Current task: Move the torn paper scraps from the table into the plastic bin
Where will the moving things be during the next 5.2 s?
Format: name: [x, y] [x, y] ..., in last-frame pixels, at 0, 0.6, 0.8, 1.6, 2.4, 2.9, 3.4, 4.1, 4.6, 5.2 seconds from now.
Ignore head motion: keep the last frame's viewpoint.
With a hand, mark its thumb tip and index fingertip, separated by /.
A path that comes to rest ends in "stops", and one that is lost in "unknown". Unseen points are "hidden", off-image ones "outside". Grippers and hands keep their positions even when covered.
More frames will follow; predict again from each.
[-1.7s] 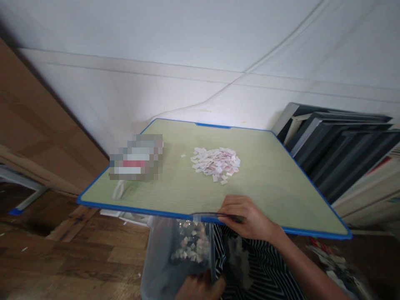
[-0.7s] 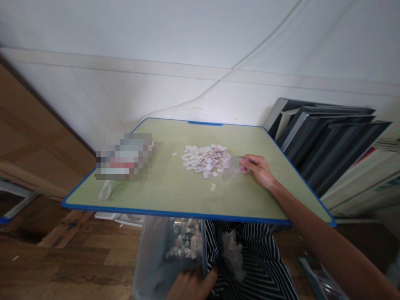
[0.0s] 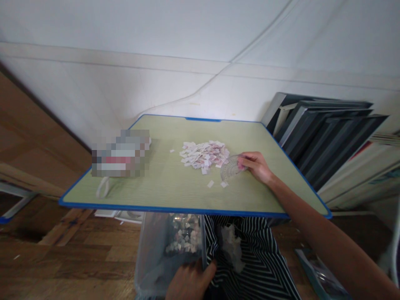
clear plastic protractor: [231, 168] [238, 191] [240, 193] [232, 183] [243, 184] [224, 184] [208, 189] [200, 201] [231, 203] [224, 159]
small white paper scrap: [211, 184] [211, 184] [211, 184] [226, 204] [239, 213] [239, 213] [239, 213] [239, 213] [239, 213] hidden
small white paper scrap: [224, 183] [240, 211] [243, 217] hidden hidden hidden hidden hidden hidden hidden
right hand: [237, 160]/[239, 168] [239, 179]/[247, 183] [240, 181]/[247, 187] [237, 176]/[240, 180] [245, 175]/[251, 180] [231, 177]/[233, 183] [219, 187]/[233, 192] [211, 199]/[223, 203] [238, 195]/[251, 192] [235, 153]/[236, 162]

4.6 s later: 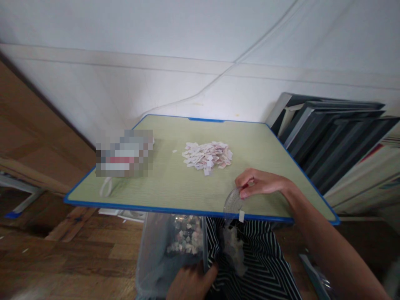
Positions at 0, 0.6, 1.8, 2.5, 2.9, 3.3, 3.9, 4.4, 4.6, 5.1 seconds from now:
clear plastic protractor: [233, 205] [227, 160] [229, 163] [240, 190] [245, 196] [240, 162] [239, 162] [235, 164] [236, 168] [240, 167]
right hand: [241, 198]/[254, 194] [238, 154]/[239, 164] [240, 159]/[243, 168] [242, 178]/[254, 183] [246, 185]/[260, 187] [248, 157]/[252, 167] [246, 157]/[251, 168] [243, 160]/[250, 171] [243, 161]/[251, 172] [247, 162]/[258, 172]

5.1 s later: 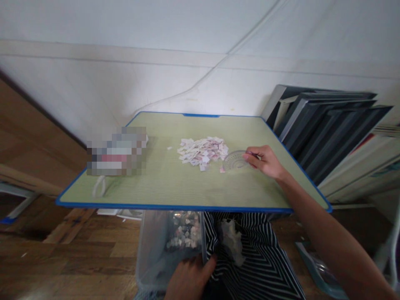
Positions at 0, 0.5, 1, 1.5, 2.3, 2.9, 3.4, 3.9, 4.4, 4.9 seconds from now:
clear plastic protractor: [235, 161] [235, 162] [236, 159] [230, 161] [236, 160] [238, 186] [242, 188] [234, 154] [228, 164] [221, 169]
small pink and white paper scrap: [223, 171] [222, 171] [222, 170] [219, 168] [226, 173] [236, 205] hidden hidden hidden hidden
right hand: [242, 156]/[253, 165] [241, 156]/[253, 165] [244, 153]/[256, 164] [240, 157]/[247, 166] [245, 156]/[255, 165] [242, 177]/[256, 181] [244, 176]/[258, 179] [239, 152]/[248, 161] [237, 160]/[243, 168] [231, 173]/[244, 178]

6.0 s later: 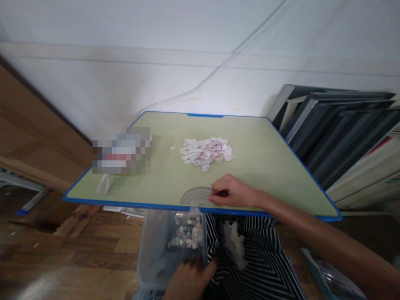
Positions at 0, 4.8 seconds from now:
clear plastic protractor: [197, 197] [217, 168]
right hand: [210, 199]/[226, 200] [224, 168]/[234, 175]

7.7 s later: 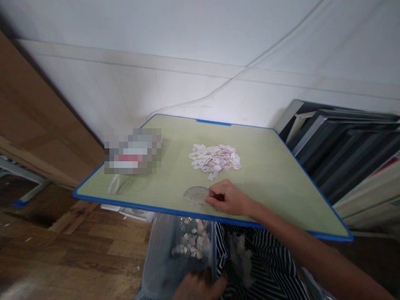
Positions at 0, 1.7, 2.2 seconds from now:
clear plastic protractor: [198, 196] [230, 165] [231, 164]
right hand: [206, 198]/[220, 204] [235, 163]/[240, 169] [237, 162]/[243, 168]

